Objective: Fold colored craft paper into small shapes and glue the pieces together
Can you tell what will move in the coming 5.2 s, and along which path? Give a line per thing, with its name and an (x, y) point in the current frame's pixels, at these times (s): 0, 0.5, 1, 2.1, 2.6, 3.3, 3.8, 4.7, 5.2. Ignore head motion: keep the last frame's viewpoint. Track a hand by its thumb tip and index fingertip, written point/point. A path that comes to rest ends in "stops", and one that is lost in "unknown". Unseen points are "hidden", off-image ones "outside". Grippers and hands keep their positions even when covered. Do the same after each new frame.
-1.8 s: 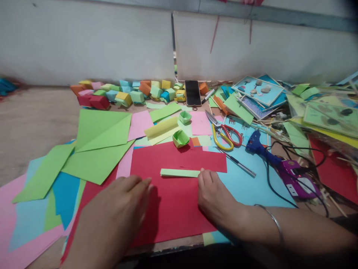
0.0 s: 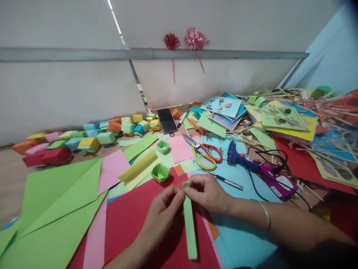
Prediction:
light green paper strip: (190, 220) (184, 230) (187, 231) (180, 220) (181, 223) (184, 217) (186, 195) (178, 208) (182, 217)
left hand: (187, 191)/(182, 204) (185, 187)/(180, 198) (180, 191)/(178, 195) (180, 191)/(179, 201) (184, 194)/(181, 202) (187, 195)/(182, 202) (188, 198)/(185, 202) (183, 193)/(182, 196) (187, 198)/(183, 200)
right hand: (186, 190)/(196, 196) (182, 194)/(176, 192) (186, 193)/(177, 194) (185, 191)/(186, 197) (188, 193)/(190, 201) (189, 193)/(193, 198) (189, 192)/(195, 201) (188, 191)/(190, 201) (189, 193)/(192, 202)

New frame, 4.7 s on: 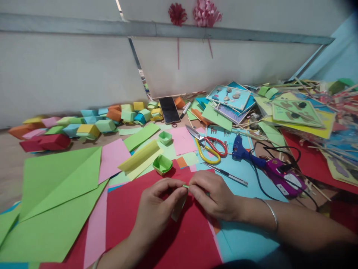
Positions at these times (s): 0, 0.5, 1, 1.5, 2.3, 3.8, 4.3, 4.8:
light green paper strip: (181, 202) (184, 211) (189, 193) (186, 189) (185, 211) (184, 203) (187, 214) (187, 200)
left hand: (186, 186)/(184, 190) (190, 193)/(185, 193) (191, 192)/(185, 192) (185, 189)/(184, 198) (188, 196)/(188, 204) (181, 188)/(181, 206) (188, 190)/(186, 203) (190, 189)/(189, 198)
right hand: (191, 186)/(193, 196) (192, 187)/(195, 197) (194, 187)/(194, 197) (190, 190)/(188, 196) (191, 197)/(190, 199) (187, 190)/(192, 194) (190, 191)/(196, 197) (192, 183)/(196, 188)

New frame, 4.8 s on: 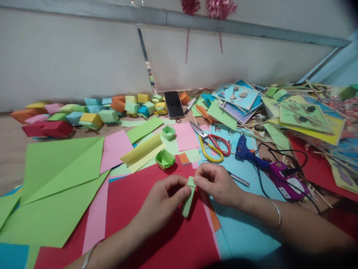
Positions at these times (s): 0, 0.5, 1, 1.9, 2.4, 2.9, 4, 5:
light green paper strip: (189, 197) (192, 183) (191, 187) (190, 189) (193, 192) (191, 184) (191, 188) (190, 184)
left hand: (193, 186)/(191, 194) (192, 187)/(188, 193) (186, 187)/(185, 188) (186, 187)/(187, 193) (191, 193)/(190, 199) (186, 185)/(187, 191) (184, 185)/(185, 196) (186, 186)/(193, 187)
right hand: (195, 179)/(199, 185) (194, 178)/(201, 184) (192, 186)/(196, 188) (192, 191)/(196, 196) (197, 190)/(208, 202) (197, 182)/(201, 195) (193, 191)/(198, 200) (192, 190)/(195, 195)

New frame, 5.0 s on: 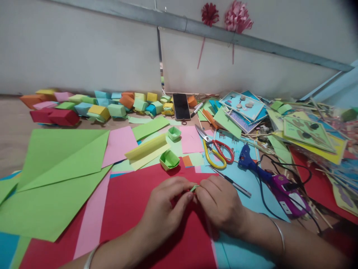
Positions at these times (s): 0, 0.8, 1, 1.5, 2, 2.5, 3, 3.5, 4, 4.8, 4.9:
left hand: (190, 191)/(197, 192) (191, 188)/(198, 186) (190, 189)/(198, 186) (190, 188)/(197, 186) (192, 191)/(195, 189) (192, 186)/(191, 187) (194, 189)/(194, 197) (205, 191)/(195, 195) (202, 187)/(192, 189) (200, 191)/(190, 188) (199, 189)/(189, 186)
right hand: (197, 195)/(198, 200) (198, 185)/(197, 191) (198, 187)/(195, 189) (199, 187)/(194, 184) (199, 189)/(196, 195) (199, 184)/(198, 191) (196, 190)/(199, 191) (193, 192)/(195, 190) (192, 186)/(193, 191) (200, 186)/(207, 201) (197, 184)/(201, 199)

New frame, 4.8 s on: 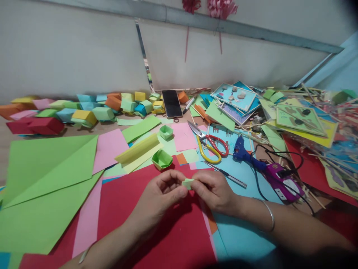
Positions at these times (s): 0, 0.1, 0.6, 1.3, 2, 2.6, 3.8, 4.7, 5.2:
light green paper strip: (187, 184) (187, 182) (185, 187) (188, 191) (187, 187) (185, 205) (166, 179) (164, 211) (164, 211)
left hand: (191, 188)/(184, 186) (191, 186)/(182, 184) (187, 186)/(184, 186) (188, 189)/(184, 189) (191, 190)/(187, 187) (187, 209)/(182, 211) (163, 175)/(166, 176) (172, 174)/(172, 171) (209, 247)/(215, 256)
right hand: (192, 183)/(200, 197) (190, 181)/(195, 195) (190, 189)/(189, 188) (195, 188)/(190, 193) (193, 188)/(197, 197) (188, 211)/(195, 212) (200, 171)/(194, 174) (195, 189)/(192, 174) (196, 172)/(193, 171)

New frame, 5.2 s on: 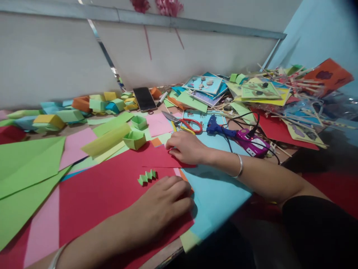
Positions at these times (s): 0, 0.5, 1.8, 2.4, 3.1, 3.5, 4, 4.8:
orange paper strip: (177, 102) (177, 102) (177, 102) (165, 86) (152, 155) (160, 154) (118, 120) (155, 153)
large red paper sheet: (123, 200) hidden (115, 207) stops
ballpoint pen: (201, 147) (201, 147) (201, 147) (201, 147) hidden hidden hidden (187, 148)
right hand: (171, 149)/(168, 151) (172, 148)/(169, 152) (173, 111)/(176, 113) (162, 90)/(166, 88) (169, 147)/(168, 154) (168, 143)/(162, 135) (168, 132)/(166, 132) (202, 153)/(199, 151)

